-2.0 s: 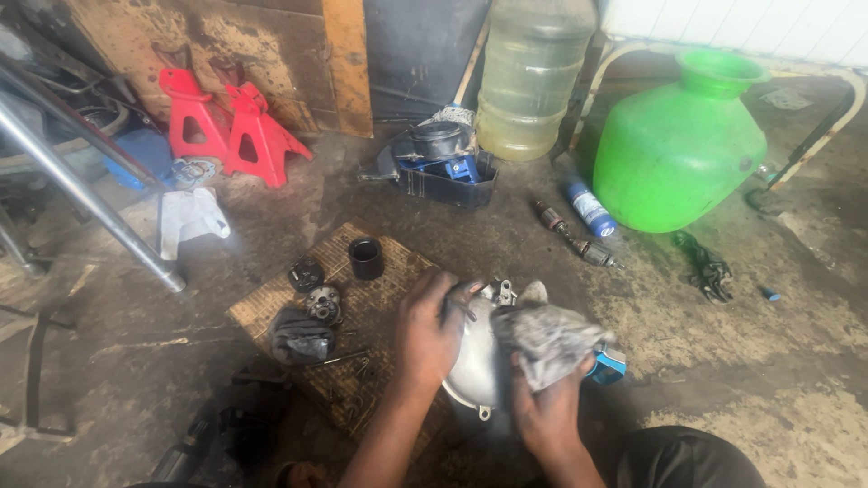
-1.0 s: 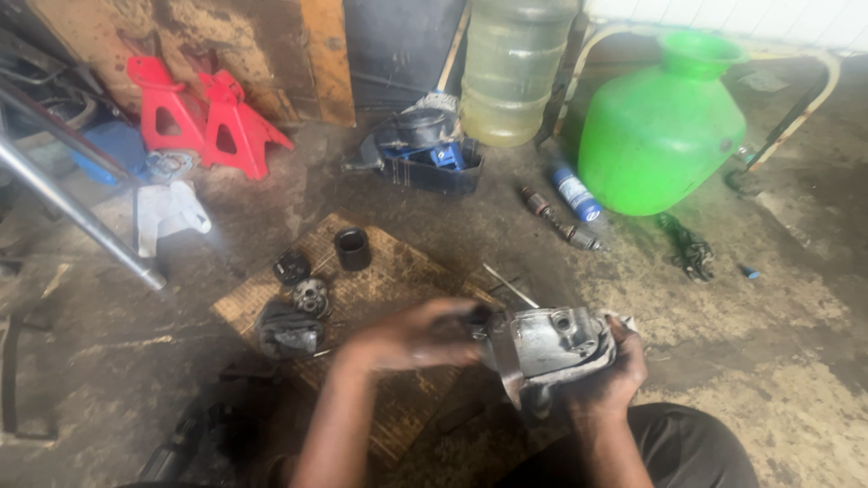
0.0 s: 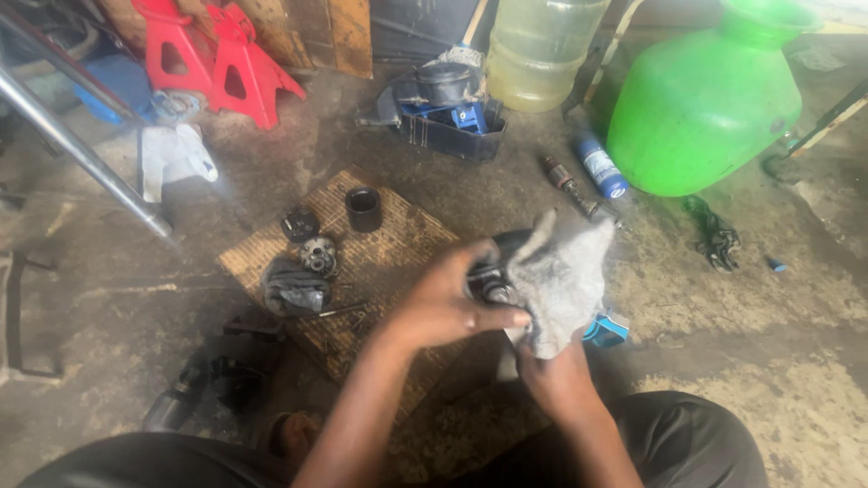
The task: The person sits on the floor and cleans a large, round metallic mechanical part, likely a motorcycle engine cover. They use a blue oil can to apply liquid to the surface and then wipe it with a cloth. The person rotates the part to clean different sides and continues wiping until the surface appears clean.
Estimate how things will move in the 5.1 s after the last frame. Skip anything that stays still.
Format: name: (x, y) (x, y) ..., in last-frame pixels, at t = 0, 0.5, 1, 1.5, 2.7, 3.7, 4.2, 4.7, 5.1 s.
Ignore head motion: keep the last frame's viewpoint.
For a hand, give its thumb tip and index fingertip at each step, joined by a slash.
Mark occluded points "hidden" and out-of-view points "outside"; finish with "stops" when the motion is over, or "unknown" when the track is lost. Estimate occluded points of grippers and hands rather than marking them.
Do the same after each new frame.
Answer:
round silver metal cover: (505, 291) (496, 284) (512, 300) (488, 268) (470, 263) (451, 270) (457, 246) (442, 236) (428, 261)
dirty grey cloth: (563, 282) (551, 290) (590, 286) (541, 289) (524, 277) (510, 337) (572, 344) (479, 405) (443, 451)
left hand: (528, 323)/(507, 278) (515, 316)/(500, 279) (502, 319)/(499, 278) (469, 290)/(471, 250) (410, 235)/(425, 234) (375, 255)/(419, 242) (371, 241)/(396, 233) (350, 239)/(376, 221) (341, 251)/(374, 236)
right hand: (527, 336)/(524, 287) (516, 309)/(536, 270) (540, 319)/(553, 284) (570, 310)/(554, 309) (501, 330)/(502, 297) (542, 326)/(535, 317) (619, 308)/(596, 304) (420, 427)/(424, 430) (425, 451)/(420, 447)

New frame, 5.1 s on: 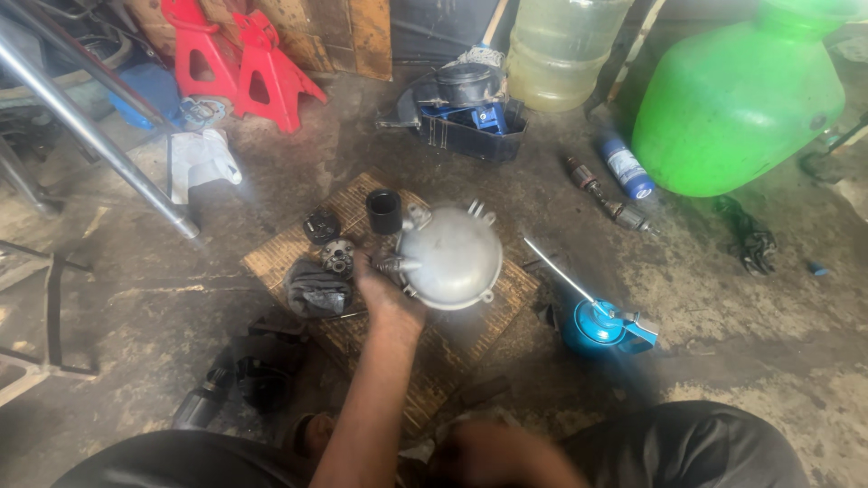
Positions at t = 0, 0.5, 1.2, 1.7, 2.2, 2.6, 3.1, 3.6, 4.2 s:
round silver metal cover: (450, 258) (444, 293) (376, 236) (418, 257) (449, 322) (438, 295) (452, 286) (433, 277) (432, 260)
blue oil can with long spout: (597, 329) (586, 330) (577, 347) (556, 337) (568, 323) (575, 315) (577, 313) (583, 312) (574, 336)
left hand: (365, 247)/(397, 233) (374, 281)/(403, 266) (307, 269)/(317, 254) (342, 269)/(360, 243) (400, 268)/(428, 275) (423, 257)/(429, 261) (488, 329)/(470, 300) (377, 255)/(391, 257) (355, 268)/(376, 256)
right hand: (449, 447)/(443, 443) (619, 310)/(626, 323) (611, 303)/(609, 333) (615, 300)/(600, 313) (635, 294)/(620, 299) (646, 294)/(631, 298) (644, 296)/(630, 301) (649, 296)/(636, 303) (619, 319)/(619, 330)

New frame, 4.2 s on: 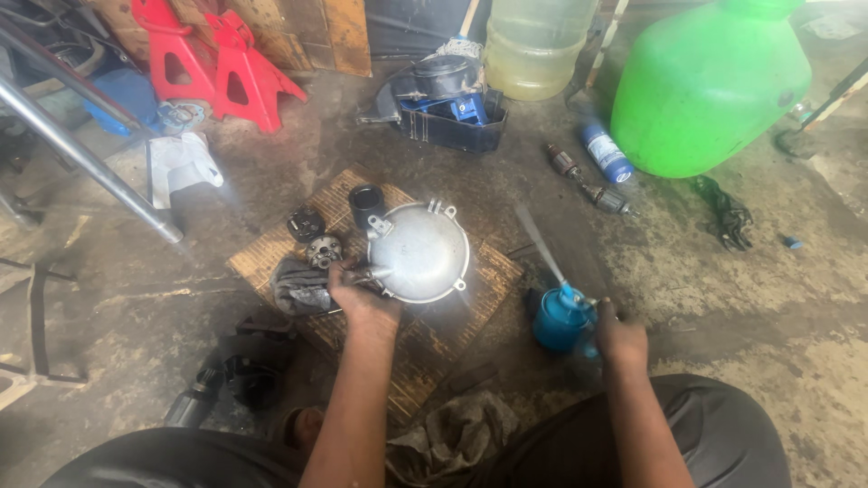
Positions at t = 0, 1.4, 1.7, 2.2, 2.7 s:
round silver metal cover: (418, 252) (351, 208) (341, 209) (343, 208) (314, 203)
dirty grey cloth: (450, 436) (419, 292) (440, 332) (391, 432) (380, 427)
left hand: (341, 263)/(362, 251) (286, 244)/(304, 207) (271, 243)/(290, 196) (269, 246)/(288, 214) (240, 248)/(268, 215)
right hand: (605, 301)/(606, 312) (433, 320)/(425, 296) (472, 297)/(459, 286) (422, 455)/(392, 428) (388, 459)/(381, 449)

